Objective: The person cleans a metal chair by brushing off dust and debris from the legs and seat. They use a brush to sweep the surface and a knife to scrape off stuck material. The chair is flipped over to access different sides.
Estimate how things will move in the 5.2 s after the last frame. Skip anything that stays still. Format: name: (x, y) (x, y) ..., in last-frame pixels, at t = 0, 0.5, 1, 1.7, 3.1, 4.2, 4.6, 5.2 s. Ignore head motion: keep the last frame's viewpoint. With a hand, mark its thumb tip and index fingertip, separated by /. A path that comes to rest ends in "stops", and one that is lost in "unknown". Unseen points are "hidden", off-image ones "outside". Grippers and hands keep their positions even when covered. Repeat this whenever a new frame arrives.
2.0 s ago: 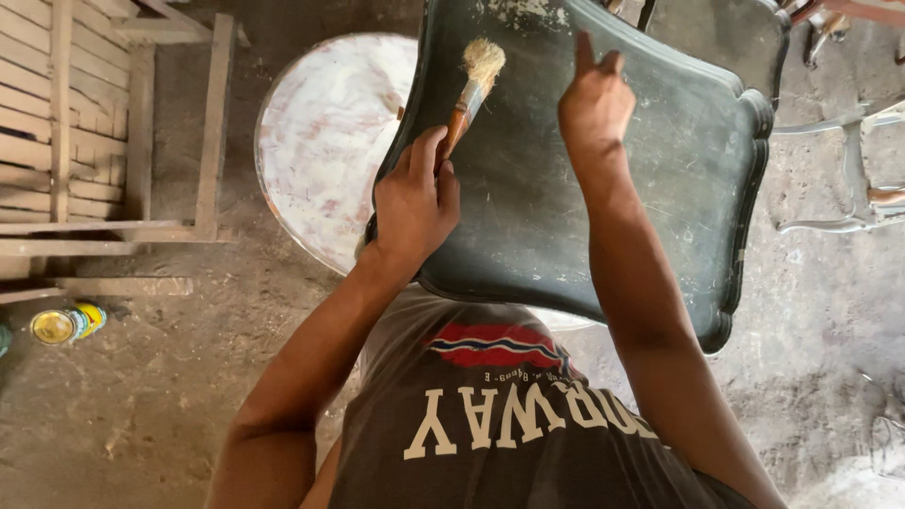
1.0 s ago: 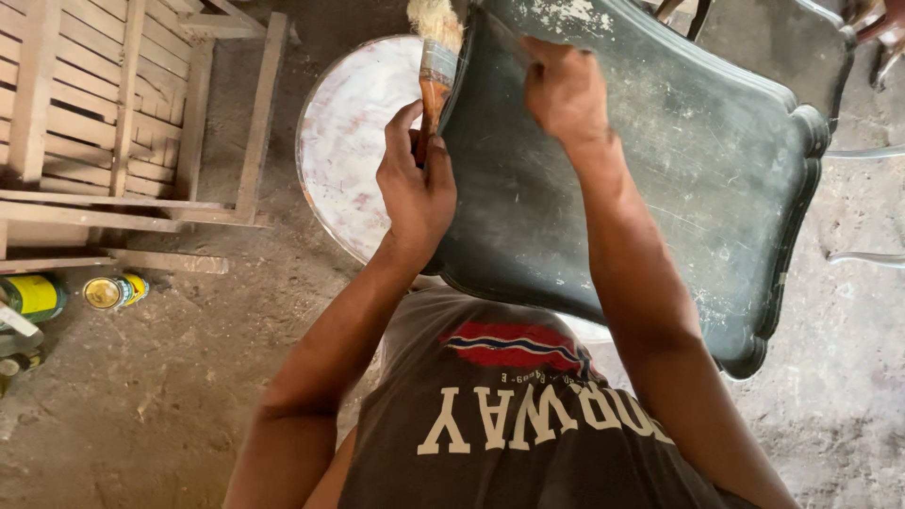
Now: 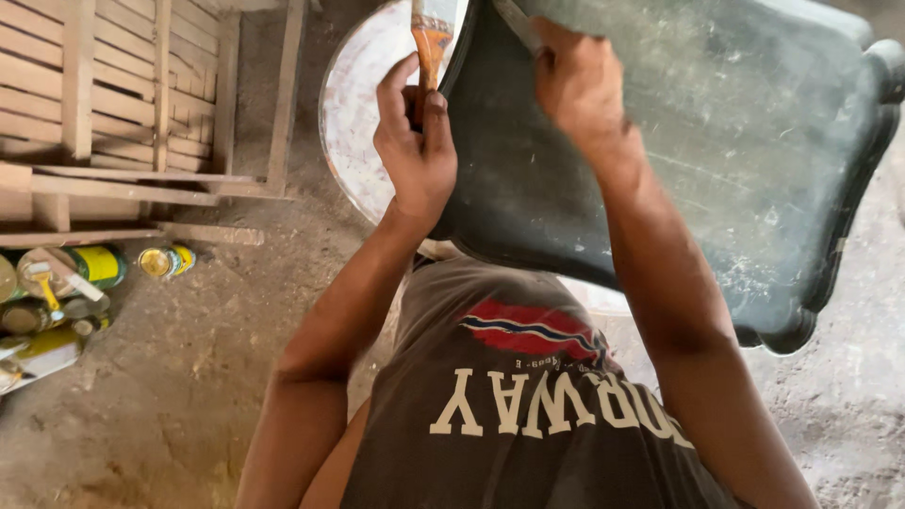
paintbrush with orange handle: (431, 38) (401, 78) (402, 91) (385, 99) (407, 110) (572, 179) (692, 239) (744, 234)
flat steel knife: (520, 27) (472, 219) (469, 223) (482, 201) (485, 208) (792, 276) outside (878, 365)
left hand: (427, 93)/(411, 55) (398, 133)/(381, 101) (403, 141)/(391, 110) (396, 147)/(379, 117) (411, 154)/(392, 123) (589, 226)/(592, 200) (737, 297)/(746, 276) (760, 290)/(805, 278)
right hand: (550, 53)/(534, 20) (498, 232)/(471, 205) (499, 239)/(473, 218) (492, 228)/(475, 186) (531, 206)/(494, 208) (809, 303)/(797, 294) outside (904, 380)/outside

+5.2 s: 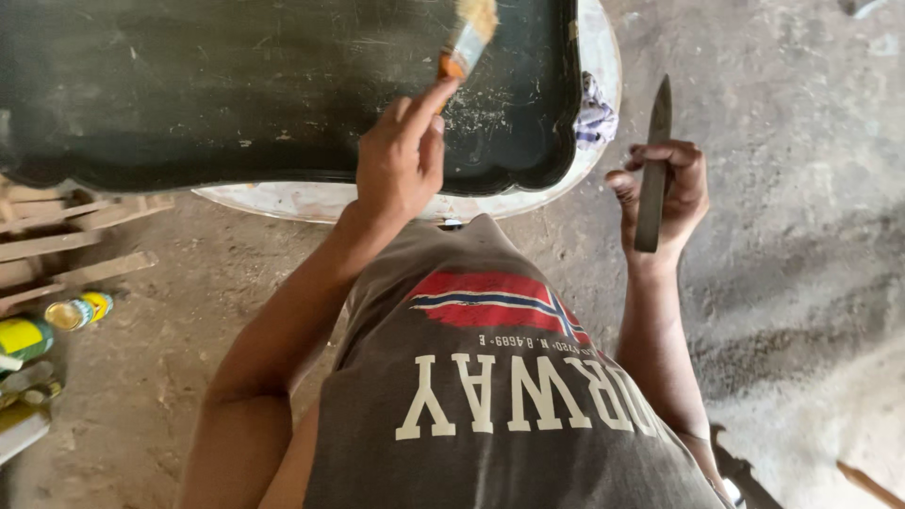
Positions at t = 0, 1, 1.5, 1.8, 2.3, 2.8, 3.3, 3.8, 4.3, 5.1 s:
paintbrush with orange handle: (455, 62) (489, 82) (434, 52) (334, 11) (334, 11) (334, 11) (334, 11) (334, 11) (334, 11) outside
flat steel knife: (655, 164) (573, 179) (552, 155) (419, 99) (423, 97) (423, 97) (423, 97) (413, 81) (332, 82) (200, 91)
left hand: (435, 117)/(448, 79) (436, 147)/(427, 84) (382, 101)/(378, 74) (293, 182)/(287, 142) outside/(359, 482) (444, 237)/(422, 232) (442, 157)/(412, 150) (397, 135)/(395, 130) (328, 154)/(309, 127) outside
right hand: (631, 166)/(645, 149) (511, 137)/(507, 136) (479, 114)/(466, 96) (393, 106)/(359, 61) (418, 163)/(409, 118) (446, 181)/(433, 149) (492, 179)/(474, 167) (465, 187)/(453, 171) (375, 171)/(368, 158) outside

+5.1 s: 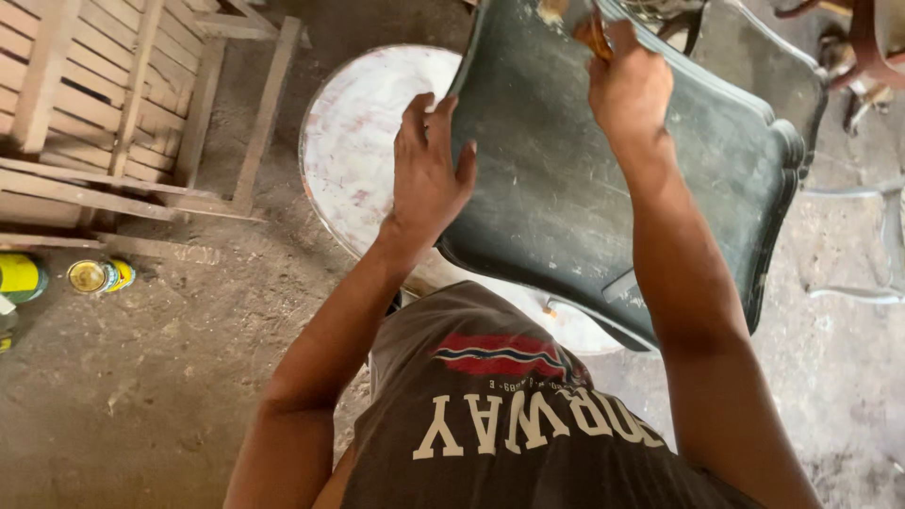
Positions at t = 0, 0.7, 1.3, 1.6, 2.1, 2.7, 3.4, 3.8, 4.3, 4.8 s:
paintbrush with orange handle: (597, 34) (454, 191) (467, 189) (459, 238) (498, 148) (572, 50) (653, 54) (604, 87) (730, 234) (825, 285)
left hand: (467, 141)/(449, 95) (398, 146)/(391, 108) (366, 134)/(372, 119) (397, 165)/(381, 138) (471, 149)/(451, 114) (484, 155)/(482, 115) (499, 173)/(491, 152) (516, 211)/(500, 204) (515, 433)/(566, 422) (726, 339)/(762, 265)
right hand: (596, 63)/(611, 40) (486, 220)/(474, 188) (505, 211)/(496, 198) (519, 242)/(507, 213) (521, 160)/(512, 137) (568, 70)/(561, 48) (652, 97)/(656, 103) (618, 131)/(620, 116) (691, 261)/(711, 242) (756, 287)/(768, 277)

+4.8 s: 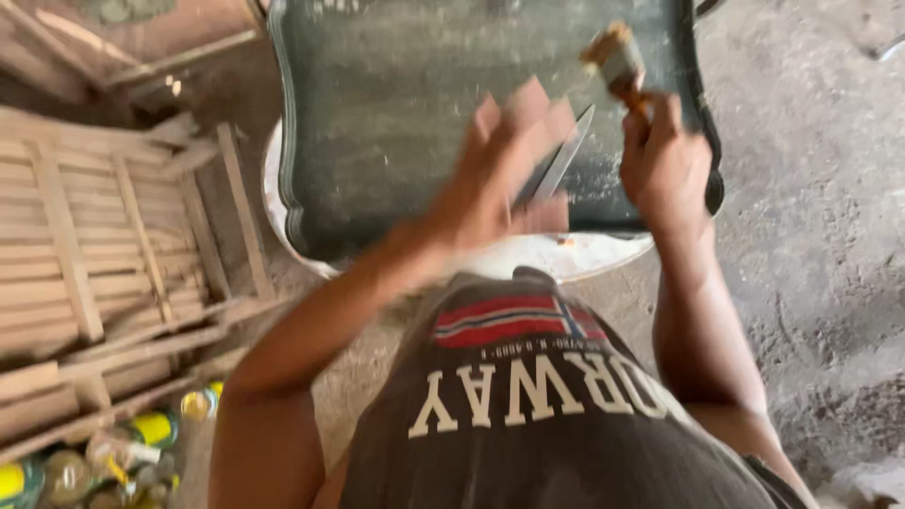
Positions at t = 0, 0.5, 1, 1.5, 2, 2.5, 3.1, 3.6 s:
paintbrush with orange handle: (628, 88) outside outside outside (511, 28) stops
flat steel knife: (563, 158) (563, 158) (563, 158) (563, 158) (563, 158) (624, 124) (609, 129) (599, 122)
left hand: (545, 204)/(543, 112) (472, 41)/(437, 6) (490, 49)/(451, 10) (494, 57)/(452, 17) (495, 61)/(455, 3) (514, 84)/(494, 34) (513, 71)/(489, 16) (513, 67)/(490, 9)
right hand: (633, 119)/(641, 101) (503, 17)/outside (545, 3)/(549, 6) outside (548, 56)/(550, 18) (622, 155)/(637, 141) (627, 150)/(633, 140) (629, 125)/(621, 120)

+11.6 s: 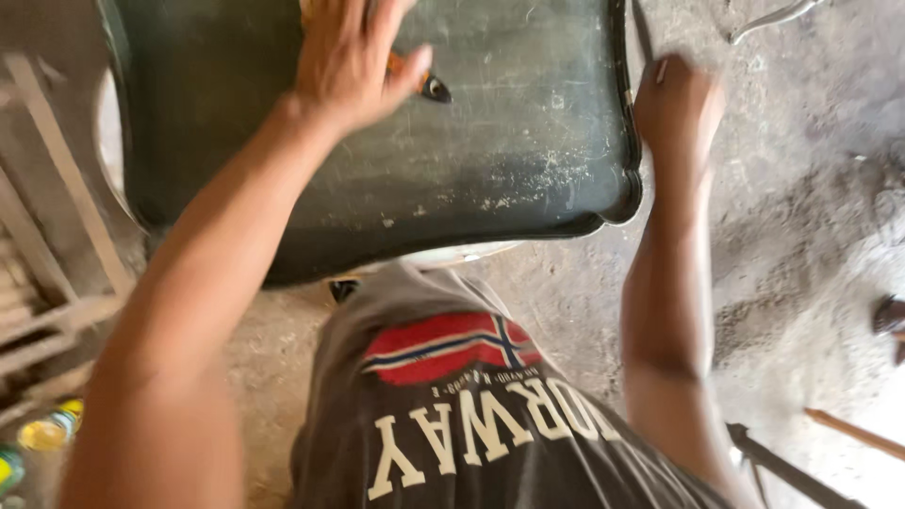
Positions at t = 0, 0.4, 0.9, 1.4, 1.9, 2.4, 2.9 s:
flat steel knife: (645, 40) (641, 285) (612, 316) (681, 346) stops
left hand: (428, 53)/outside (407, 266)/(407, 213) (486, 257)/(485, 250) (643, 253)/(653, 231) (656, 240)/(672, 234) (648, 237)/(660, 233) (649, 239)/(661, 237)
right hand: (657, 63)/(656, 72) (637, 309)/(656, 279) (623, 336)/(626, 315) (686, 357)/(686, 339) (684, 369)/(685, 353) stops

